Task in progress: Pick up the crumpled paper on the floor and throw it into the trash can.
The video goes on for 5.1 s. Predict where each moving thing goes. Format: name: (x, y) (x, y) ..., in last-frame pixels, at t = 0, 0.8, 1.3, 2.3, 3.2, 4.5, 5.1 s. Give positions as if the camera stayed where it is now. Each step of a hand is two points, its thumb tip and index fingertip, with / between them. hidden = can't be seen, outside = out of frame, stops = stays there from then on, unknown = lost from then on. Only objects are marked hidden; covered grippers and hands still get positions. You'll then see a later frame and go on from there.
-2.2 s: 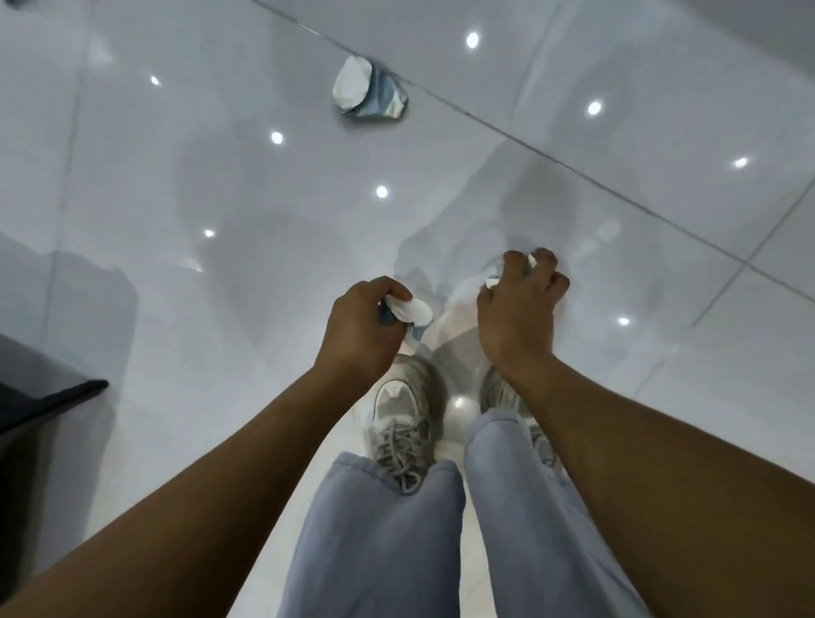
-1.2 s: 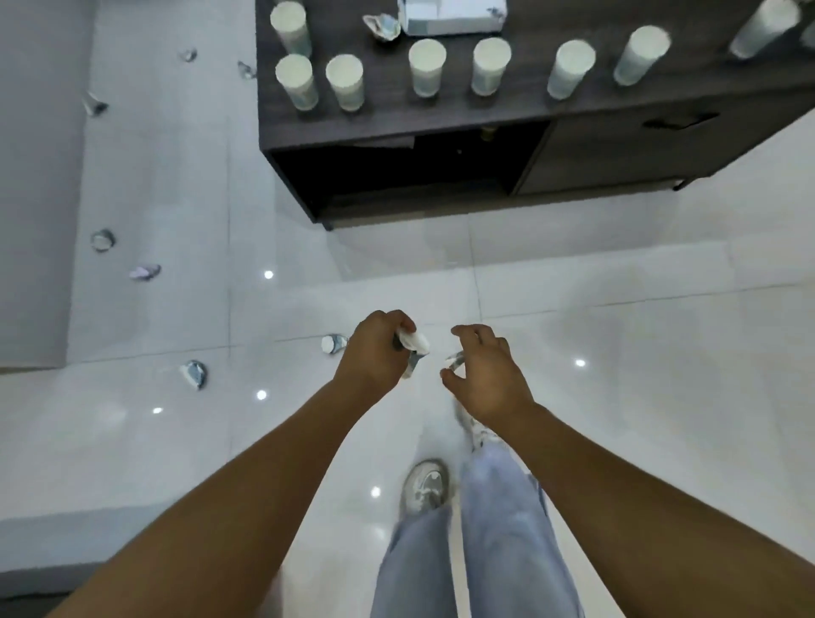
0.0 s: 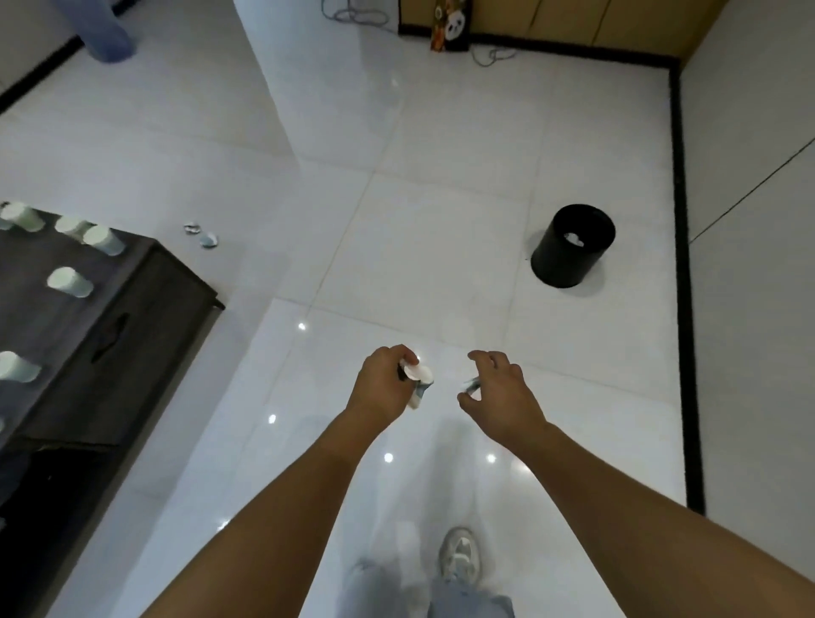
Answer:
crushed blue-and-white paper cup: (418, 378) (553, 184) (619, 146) hidden hidden hidden hidden
small crumpled paper cup: (474, 385) (595, 204) (655, 160) (622, 193) hidden hidden hidden
left hand: (411, 373)/(415, 363) (547, 180)/(552, 177) (614, 140)/(620, 141) (590, 188)/(586, 189) (557, 151)/(549, 159) (511, 589)/(502, 603) outside
right hand: (465, 388)/(470, 350) (588, 201)/(600, 187) (649, 157)/(658, 150) (614, 191)/(623, 186) (578, 153)/(570, 145) (503, 522)/(458, 521) outside

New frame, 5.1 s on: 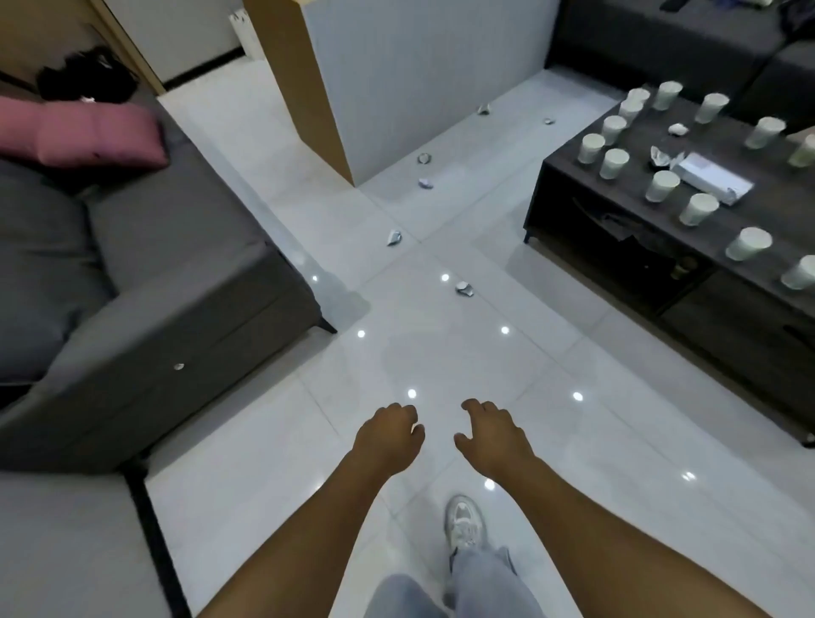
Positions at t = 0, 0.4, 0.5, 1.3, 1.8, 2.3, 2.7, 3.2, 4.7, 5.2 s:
crushed paper cup with round white base: (465, 289) (465, 289) (465, 289) (465, 289) (465, 289) (461, 289) (439, 263) (409, 202) (367, 216) (372, 205)
flattened blue paper cup: (395, 237) (395, 237) (395, 237) (395, 237) (395, 237) (395, 237) (395, 237) (395, 237) (394, 235) (392, 220)
left hand: (420, 417)/(411, 415) (384, 299)/(379, 305) (378, 268)/(373, 275) (410, 185)/(409, 192) (421, 235)/(421, 238) (430, 275)/(429, 278) (430, 254)/(429, 256) (414, 201)/(415, 196) (370, 215)/(367, 212) (374, 205)/(373, 202)
right hand: (456, 429)/(464, 400) (421, 304)/(429, 290) (414, 274)/(422, 264) (448, 194)/(456, 191) (457, 249)/(465, 243) (459, 291)/(466, 282) (432, 264)/(444, 254) (404, 207)/(413, 192) (389, 242)/(393, 228) (385, 224)/(392, 216)

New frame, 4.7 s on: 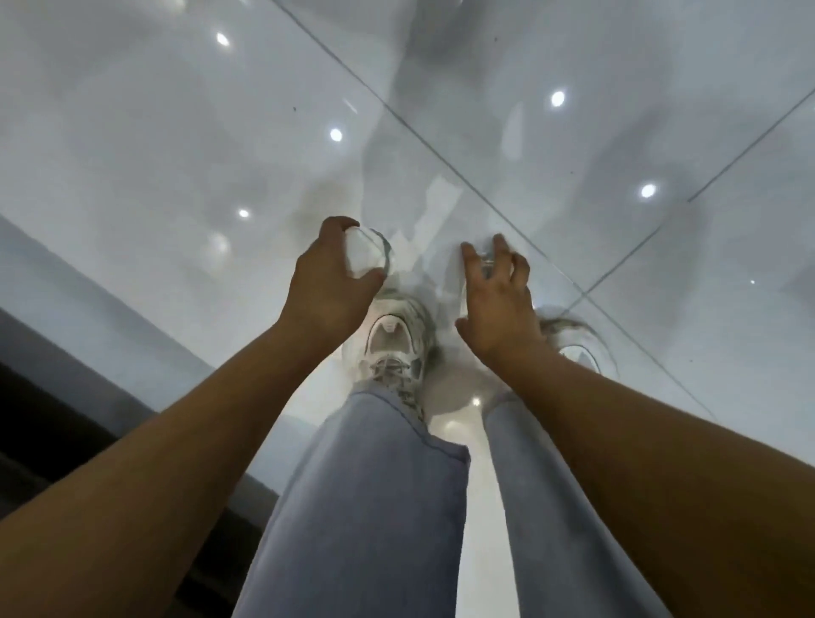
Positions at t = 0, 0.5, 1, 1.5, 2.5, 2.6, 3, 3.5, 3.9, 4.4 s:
crushed paper cup with round white base: (365, 251) (388, 242) hidden hidden hidden hidden hidden hidden outside outside
flattened blue paper cup: (481, 271) (490, 265) hidden hidden hidden hidden hidden outside outside outside
left hand: (383, 265)/(359, 225) (407, 261)/(387, 215) unknown

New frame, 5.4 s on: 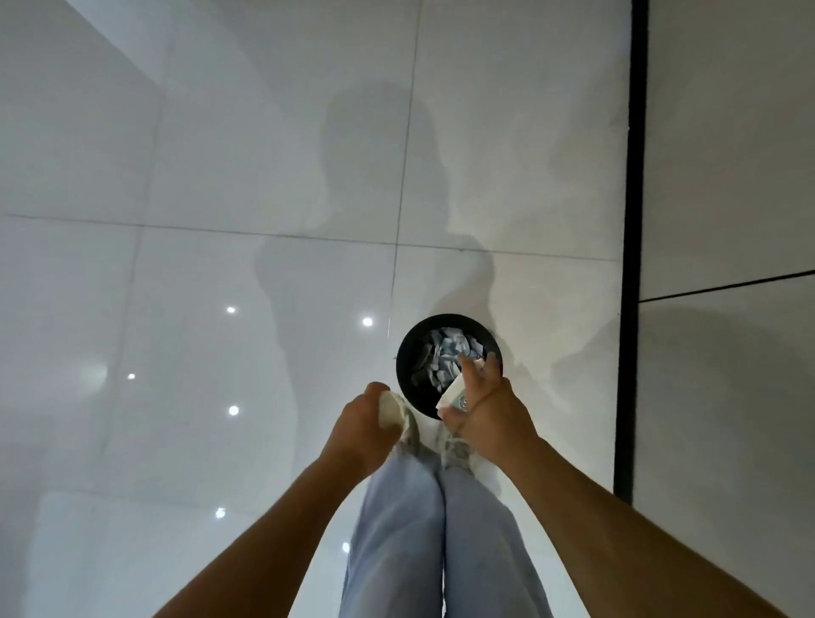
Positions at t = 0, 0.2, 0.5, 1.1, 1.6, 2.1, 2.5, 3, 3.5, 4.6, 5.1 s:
crushed paper cup with round white base: (392, 412) (398, 397) (436, 371) hidden hidden hidden hidden hidden hidden hidden hidden
flattened blue paper cup: (458, 391) (446, 364) hidden hidden hidden hidden hidden hidden hidden hidden hidden
left hand: (399, 418)/(392, 393) (408, 404)/(397, 378) (448, 384)/(425, 343) (334, 355)/(324, 333) outside outside unknown
right hand: (441, 404)/(459, 352) (445, 388)/(464, 350) (467, 390)/(485, 362) (383, 365)/(397, 331) outside/(1, 403) outside unknown

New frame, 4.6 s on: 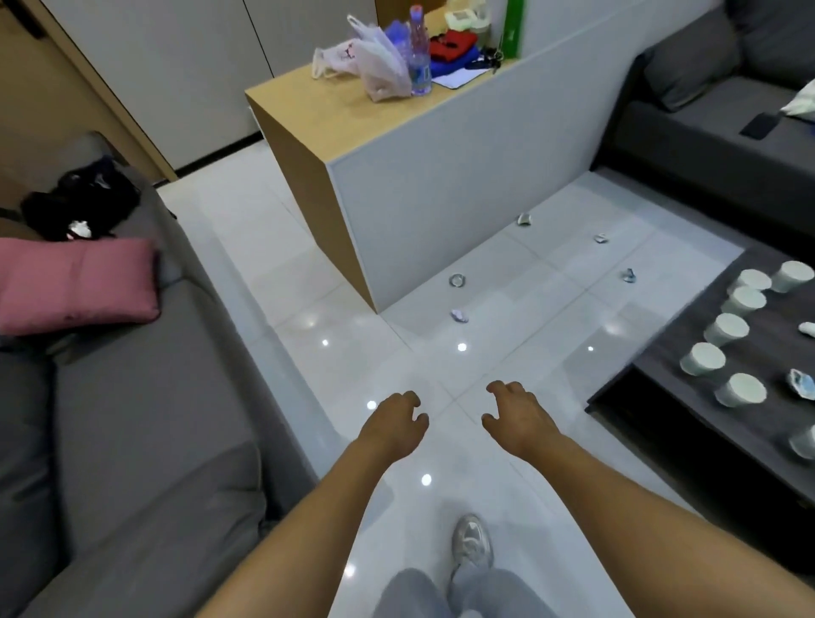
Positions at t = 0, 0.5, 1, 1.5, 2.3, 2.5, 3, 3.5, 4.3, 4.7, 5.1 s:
crumpled lilac paper: (458, 315) (458, 315) (458, 315) (458, 315) (458, 315) (453, 314) (454, 284) (433, 281) (477, 222) (500, 192) (522, 203)
dented blue paper cup with logo: (457, 280) (457, 280) (457, 280) (457, 280) (457, 280) (457, 280) (457, 280) (454, 277) (491, 240) (509, 218) (511, 252)
left hand: (424, 410)/(415, 399) (411, 267)/(406, 267) (429, 204)/(425, 208) (450, 220)/(446, 223) (449, 297)/(449, 296) (452, 302)/(451, 300) (458, 281)/(456, 280) (436, 282)/(434, 279) (478, 222)/(483, 221) (497, 195)/(497, 193) (517, 203)/(518, 204)
right hand: (486, 412)/(492, 385) (462, 268)/(469, 257) (471, 207)/(473, 204) (485, 226)/(488, 226) (455, 320)/(459, 309) (454, 316)/(456, 312) (450, 287)/(456, 284) (445, 282)/(454, 271) (485, 234)/(499, 231) (502, 208)/(524, 208) (504, 235)/(532, 246)

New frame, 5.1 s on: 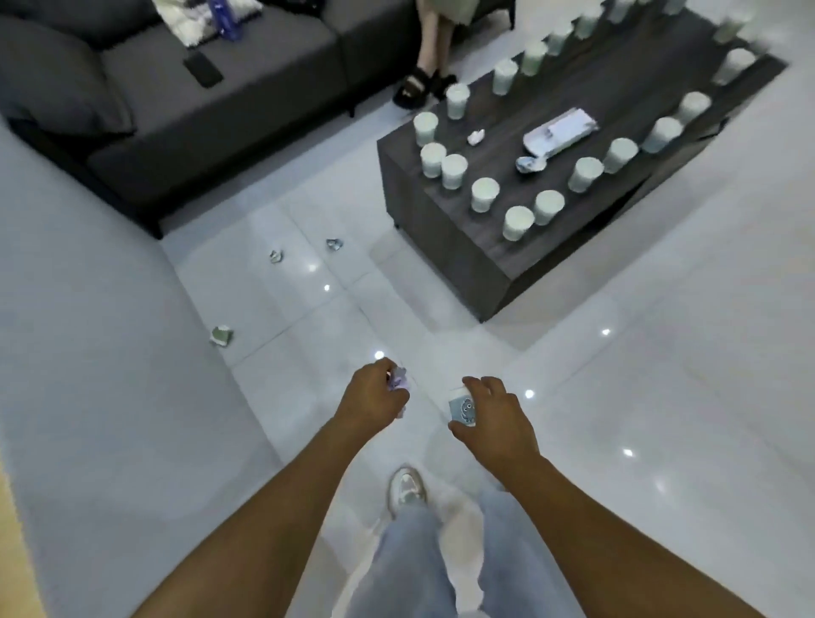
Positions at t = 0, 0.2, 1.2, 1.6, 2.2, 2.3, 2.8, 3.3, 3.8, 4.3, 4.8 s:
crumpled lilac paper: (397, 382) (542, 373) outside outside outside outside outside outside outside outside hidden
dented blue paper cup with logo: (462, 408) (597, 418) outside outside outside outside outside outside outside outside outside
left hand: (397, 391)/(400, 388) (535, 380)/(538, 379) outside outside outside outside outside outside outside outside outside
right hand: (449, 419)/(464, 376) (586, 428)/(607, 386) outside outside outside outside outside outside outside outside outside

